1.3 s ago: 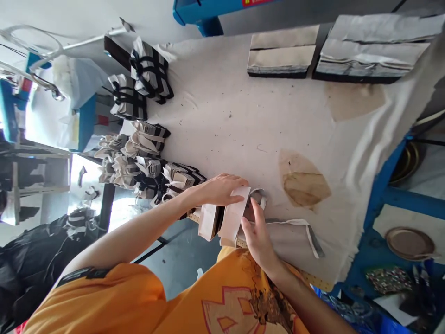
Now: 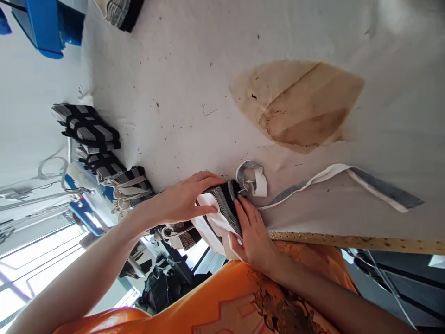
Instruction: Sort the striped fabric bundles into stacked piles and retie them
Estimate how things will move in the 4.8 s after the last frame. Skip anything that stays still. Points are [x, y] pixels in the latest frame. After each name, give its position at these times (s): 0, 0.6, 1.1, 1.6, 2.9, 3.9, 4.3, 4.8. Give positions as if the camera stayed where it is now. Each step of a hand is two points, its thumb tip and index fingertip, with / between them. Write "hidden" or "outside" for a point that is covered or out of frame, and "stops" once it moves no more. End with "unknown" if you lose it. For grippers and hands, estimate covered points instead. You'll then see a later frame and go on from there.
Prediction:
white-topped striped fabric stack: [222, 212] [222, 213] [221, 218] [213, 232] [206, 324] [256, 95] [259, 88] outside
left hand: [218, 207]/[226, 184] [218, 206]/[226, 187] [214, 212]/[222, 189] [208, 234]/[218, 195] outside [223, 126]/[221, 102] [224, 117]/[217, 95] outside
right hand: [232, 231]/[235, 200] [231, 231]/[235, 199] [221, 235]/[230, 193] [212, 244]/[215, 187] [254, 290]/[236, 262] [298, 79]/[290, 54] [316, 60]/[291, 43] unknown

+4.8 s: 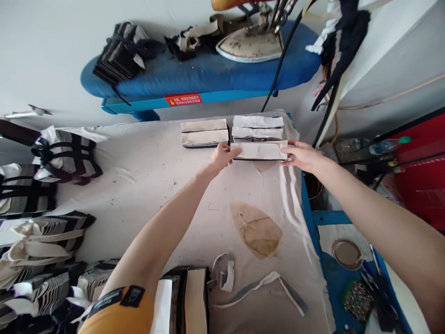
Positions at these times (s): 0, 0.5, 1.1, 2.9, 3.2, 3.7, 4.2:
beige, grey and black fabric stack: [196, 301] [196, 301] [196, 301] [196, 301] [199, 311] [199, 310] [203, 313]
left hand: [240, 149]/[229, 150] [239, 145]/[232, 149] [235, 145]/[231, 150] [222, 195]/[223, 183] [198, 300]/[207, 268] [193, 293]/[208, 270] outside/[212, 330]
right hand: [280, 150]/[282, 144] [278, 144]/[280, 146] [279, 149]/[284, 135] [280, 183]/[278, 181] [232, 289]/[227, 289] [194, 328]/[202, 300] [190, 333]/[200, 309]

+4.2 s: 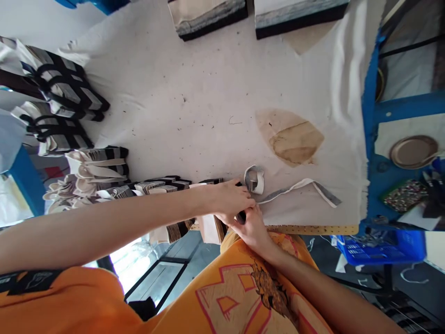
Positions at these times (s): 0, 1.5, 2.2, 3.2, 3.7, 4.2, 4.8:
beige, grey and black fabric stack: [238, 206] [255, 115] [264, 110] [262, 114] [257, 117] [263, 133] [265, 132]
left hand: [234, 222]/[247, 215] [239, 133]/[238, 118] [250, 128]/[259, 111] [248, 132]/[256, 115] [241, 132]/[246, 112] [256, 147]/[255, 130] [257, 134]/[256, 122]
right hand: [230, 218]/[234, 206] [284, 117]/[278, 111] [278, 120]/[274, 105] [277, 120]/[270, 110] [277, 121]/[272, 111] [281, 138]/[271, 126] [283, 131]/[276, 119]

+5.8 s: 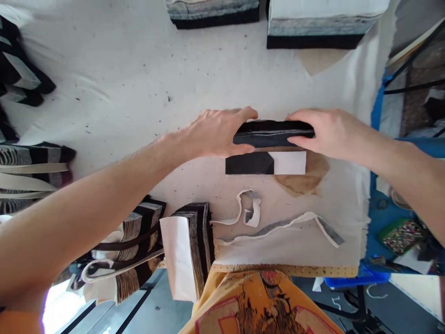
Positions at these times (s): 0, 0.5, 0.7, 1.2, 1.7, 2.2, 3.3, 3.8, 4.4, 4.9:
beige, grey and black fabric stack: [273, 134] [268, 125] stops
small black fabric piece: [249, 164] [249, 164] [249, 164] [257, 167] [203, 169] [149, 170] stops
left hand: [249, 144]/[254, 120] [237, 121]/[230, 117] [244, 125]/[246, 118] [259, 158]/[259, 163] [177, 158]/[178, 146] [245, 171]/[258, 156] [243, 113]/[244, 114] [244, 102]/[242, 109] [232, 130]/[238, 110] [257, 180]/[254, 171]
right hand: [289, 136]/[282, 124] [287, 118]/[292, 111] [319, 99]/[316, 97] [291, 181]/[279, 173] [293, 187]/[284, 169] [282, 169]/[272, 155] [285, 131]/[282, 123] [291, 121]/[285, 123] [294, 152]/[285, 127] [286, 175]/[275, 166]

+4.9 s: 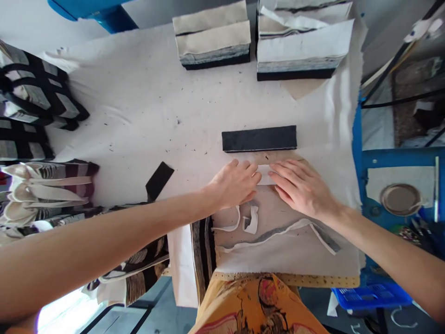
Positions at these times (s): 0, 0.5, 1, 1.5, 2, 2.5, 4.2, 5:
beige, grey and black fabric stack: [259, 139] [259, 139] [259, 139] [259, 142] [260, 138] [262, 138] [210, 85] [214, 66]
thin stack of pale fabric strips: [264, 174] [262, 169] [261, 166] [259, 134] [260, 136] [261, 136] hidden hidden
left hand: [253, 188]/[250, 180] [252, 175]/[253, 172] [237, 168]/[236, 168] [231, 129]/[235, 130] [233, 130]/[237, 133] [238, 153]/[249, 126] [185, 85]/[176, 85] [175, 67]/[165, 65]
right hand: [277, 183]/[267, 176] [272, 178]/[262, 168] [282, 170]/[278, 167] [282, 123]/[277, 129] [284, 128]/[276, 125] [277, 147]/[273, 122] [235, 75]/[243, 77] [250, 70]/[250, 73]

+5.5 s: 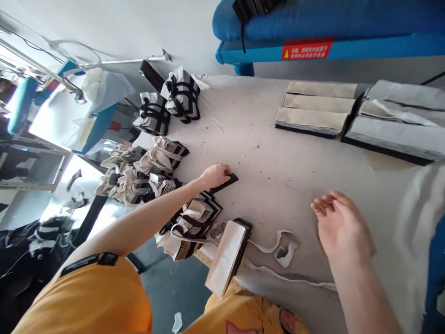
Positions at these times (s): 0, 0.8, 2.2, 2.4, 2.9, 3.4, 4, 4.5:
small black fabric piece: [225, 183] hidden outside outside hidden outside outside hidden

